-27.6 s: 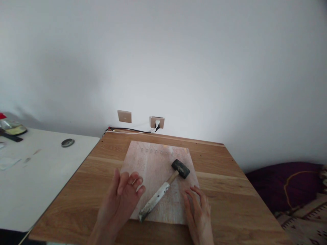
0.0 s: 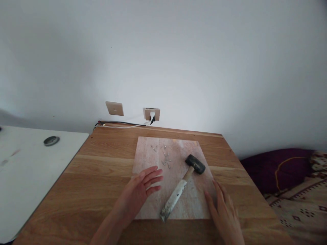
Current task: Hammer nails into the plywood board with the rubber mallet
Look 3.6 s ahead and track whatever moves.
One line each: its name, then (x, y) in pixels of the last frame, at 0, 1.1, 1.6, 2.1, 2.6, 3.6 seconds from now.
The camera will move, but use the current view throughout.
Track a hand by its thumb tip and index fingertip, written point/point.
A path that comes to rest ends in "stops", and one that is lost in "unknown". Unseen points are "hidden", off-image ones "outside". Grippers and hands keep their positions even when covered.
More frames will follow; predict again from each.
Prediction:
left hand: (144, 174)/(155, 169) (133, 172)/(128, 182) (120, 163)/(137, 155) (118, 169)/(128, 155) (131, 178)/(133, 156) (130, 178)/(134, 158)
right hand: (208, 195)/(213, 182) (208, 190)/(211, 181) (209, 190)/(213, 180) stops

